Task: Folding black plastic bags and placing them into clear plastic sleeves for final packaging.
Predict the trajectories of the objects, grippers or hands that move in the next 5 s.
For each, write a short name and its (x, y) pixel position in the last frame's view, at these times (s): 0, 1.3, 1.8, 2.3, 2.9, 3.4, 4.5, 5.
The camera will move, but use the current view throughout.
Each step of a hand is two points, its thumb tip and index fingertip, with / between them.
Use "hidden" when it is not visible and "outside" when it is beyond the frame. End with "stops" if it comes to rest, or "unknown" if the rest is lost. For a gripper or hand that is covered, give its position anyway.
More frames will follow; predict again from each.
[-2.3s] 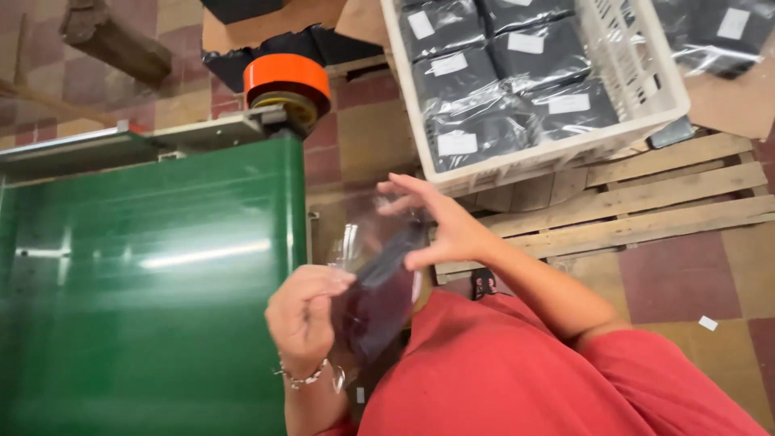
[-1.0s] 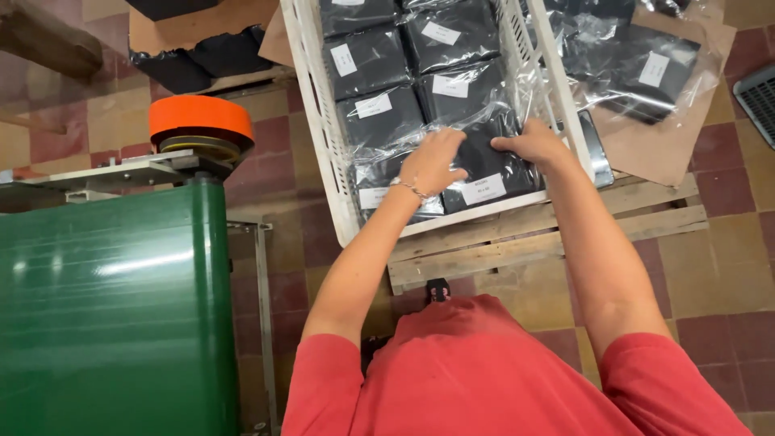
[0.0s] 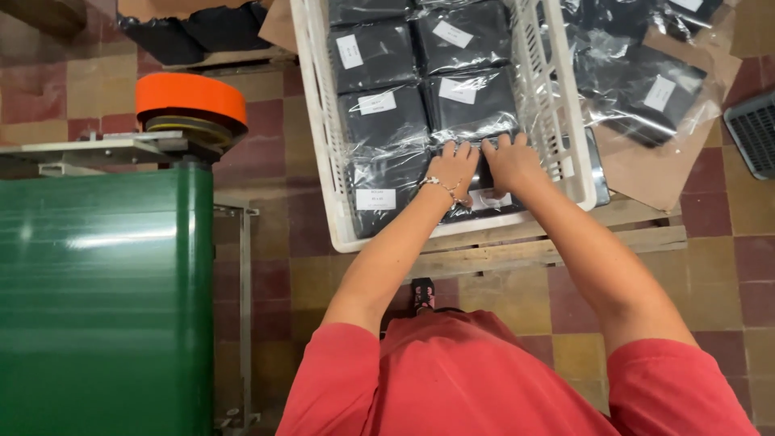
clear sleeve packed with black bags: (482, 179) (290, 380) hidden hidden hidden hidden hidden hidden
left hand: (469, 206)/(474, 151) (239, 312)/(214, 303) (184, 379)/(167, 369) (163, 404)/(154, 390) (131, 415)/(138, 404) outside outside outside
right hand: (496, 197)/(486, 141) (188, 432)/(172, 434) outside outside outside outside outside outside

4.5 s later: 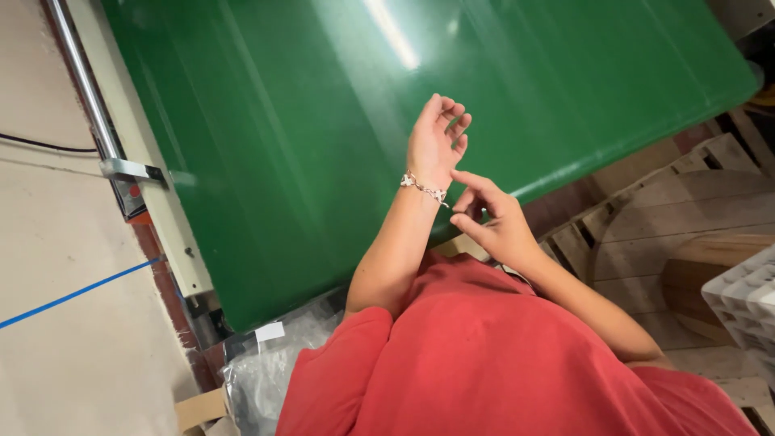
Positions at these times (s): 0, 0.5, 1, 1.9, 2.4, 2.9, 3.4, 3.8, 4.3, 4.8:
black plastic bag: hidden hidden hidden outside outside (525, 33) (480, 31) (464, 40) (475, 29) (476, 34)
left hand: (438, 96)/(448, 107) (425, 101)/(436, 111) (415, 100)/(419, 107) (529, 172)/(519, 130) (548, 158)/(521, 130) (494, 191)/(486, 187) (382, 20)/(389, 35) (393, 57)/(384, 63) (460, 50)/(439, 23) (461, 44)/(466, 33)
right hand: (453, 217)/(452, 177) (435, 212)/(442, 207) (468, 179)/(473, 167) (583, 84)/(627, 65) (601, 52)/(621, 27) (640, 147)/(611, 107) outside outside outside outside

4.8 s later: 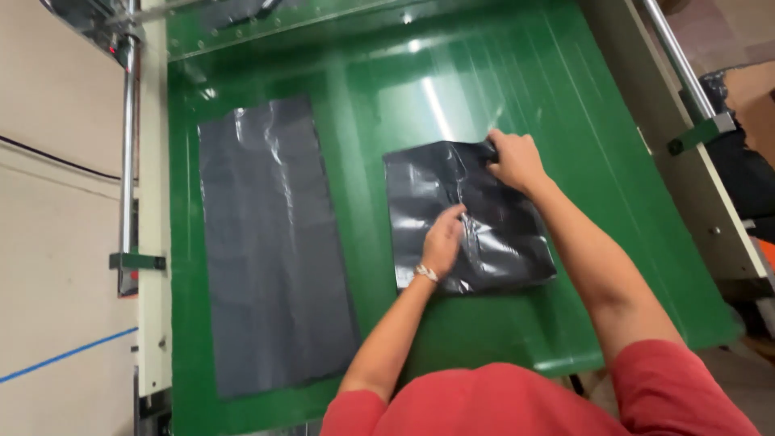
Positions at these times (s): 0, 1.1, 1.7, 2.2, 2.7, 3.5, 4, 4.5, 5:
black plastic bag: (470, 218) (469, 247) (478, 284) (491, 270) (485, 262) (494, 268) stops
black plastic bag: (276, 246) (276, 246) (276, 246) (276, 246) (276, 246) (258, 253) (262, 254) (289, 294) (338, 244)
left hand: (456, 220)/(465, 208) (464, 274)/(451, 233) (471, 326)/(470, 328) (469, 265)/(448, 263) (457, 278)/(429, 258) (351, 367)/(314, 341) (312, 360)/(296, 341) (230, 412)/(221, 407) (257, 237)/(252, 235)
right hand: (489, 166)/(490, 147) (456, 251)/(475, 214) (470, 350)/(455, 337) (511, 286)/(512, 287) (456, 281)/(456, 253) (345, 322)/(336, 305) (309, 334)/(306, 330) (386, 343)/(386, 329) (356, 194)/(363, 191)

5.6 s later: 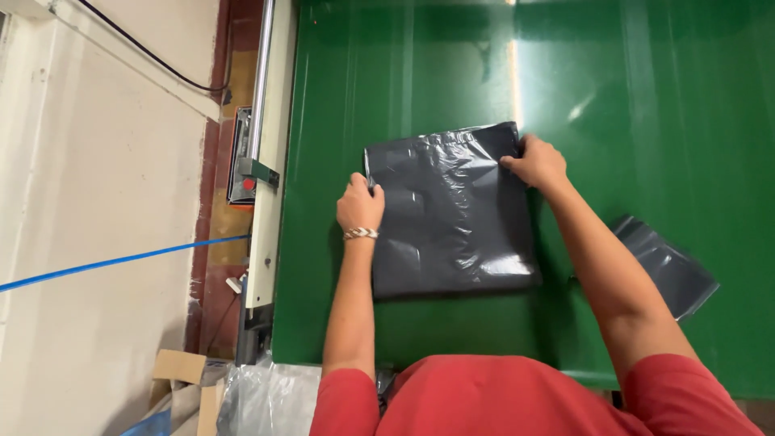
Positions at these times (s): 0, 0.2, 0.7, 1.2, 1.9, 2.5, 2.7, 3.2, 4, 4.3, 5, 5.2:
black plastic bag: (666, 269) (666, 269) (666, 269) (666, 269) (666, 269) (666, 269) (666, 269) (666, 269) (666, 269) (637, 286) (632, 271) (595, 275)
black plastic bag: (451, 211) (451, 212) (450, 209) (444, 258) (449, 265) (454, 263) (458, 275) (469, 319) (481, 299) (483, 307) (476, 323) (476, 323)
left hand: (378, 189)/(369, 188) (440, 208)/(434, 196) (424, 202)/(436, 199) (363, 221)/(383, 223) (453, 265)/(450, 232) (404, 311)/(399, 310) (427, 345)/(421, 337) (446, 312)/(456, 328) (457, 280)/(430, 267) (454, 288)/(440, 278) (405, 323)/(400, 317) (440, 329)/(436, 308)
right hand: (502, 160)/(517, 150) (491, 156)/(506, 121) (484, 150)/(488, 135) (514, 283)/(504, 281) (421, 276)/(433, 229) (440, 321)/(436, 284) (440, 341)/(429, 315) (484, 366)/(472, 354) (527, 301)/(539, 273) (592, 278)/(613, 239) (666, 293)/(663, 273) (631, 304)/(637, 285)

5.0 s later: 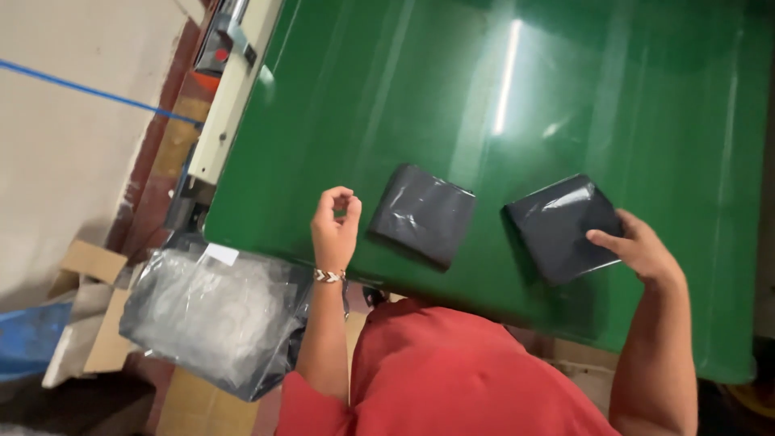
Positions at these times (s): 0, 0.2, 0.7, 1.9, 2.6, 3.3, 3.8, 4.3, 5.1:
black plastic bag: (566, 228) (536, 209) (434, 208) (432, 204) (440, 200) stops
black plastic bag: (423, 216) (423, 216) (432, 220) (430, 211) (440, 205) (447, 207) stops
clear plastic sleeve: hidden hidden hidden (185, 308) (192, 315) outside outside (183, 321) (176, 314)
left hand: (356, 202)/(353, 197) (389, 210)/(389, 198) (408, 206)/(391, 193) (232, 310)/(227, 308) (192, 345)/(196, 344) outside outside (223, 329)/(217, 328) (232, 323)/(221, 323)
right hand: (590, 236)/(591, 223) (561, 220)/(570, 206) (446, 210)/(448, 192) (438, 195)/(442, 193) (442, 192)/(447, 173) (265, 325)/(233, 314) (253, 315)/(249, 309) (263, 309)/(247, 298) (218, 314)/(217, 311)

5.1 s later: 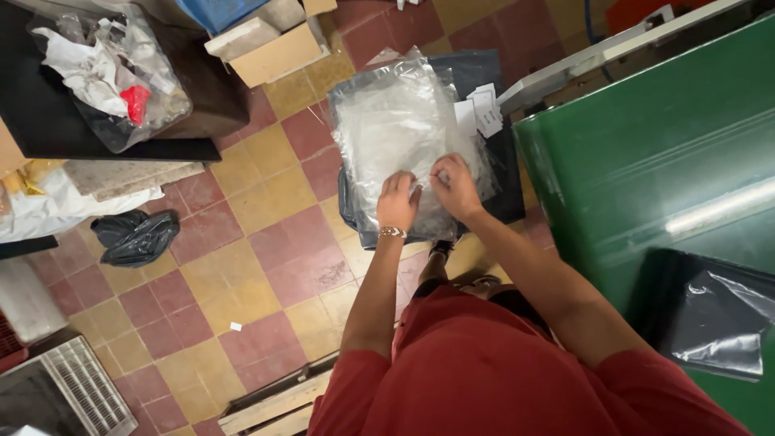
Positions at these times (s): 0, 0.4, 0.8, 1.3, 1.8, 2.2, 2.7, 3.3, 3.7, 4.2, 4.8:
black plastic bag: (717, 315) (717, 315) (717, 315) (717, 315) (717, 315) (717, 315) (687, 304) (674, 331) (663, 351) (641, 288) (606, 251)
black plastic bag: (713, 319) (713, 319) (713, 319) (713, 319) (713, 319) (713, 319) (679, 303) (667, 330) (655, 350) (633, 287) (600, 252)
clear plastic sleeve: (400, 139) (382, 144) (341, 142) (394, 131) (406, 131) (617, 176) (710, 174) (704, 208) (719, 194) (710, 188) (737, 197)
left hand: (419, 188)/(414, 180) (353, 177)/(351, 175) (319, 179)/(320, 176) (403, 181)/(407, 176) (433, 214)/(417, 181) (447, 181)/(432, 158) (693, 273)/(699, 235) (763, 373)/outside (636, 254)/(655, 234) (658, 233)/(652, 225) (692, 248)/(696, 236)
right hand: (431, 178)/(434, 175) (440, 183)/(448, 168) (442, 185)/(444, 175) (445, 146)/(434, 162) (457, 156)/(458, 155) (704, 204)/(700, 199) (767, 318)/outside (734, 376)/outside (733, 398)/(735, 394) (712, 333)/(705, 329) (669, 290)/(690, 274)

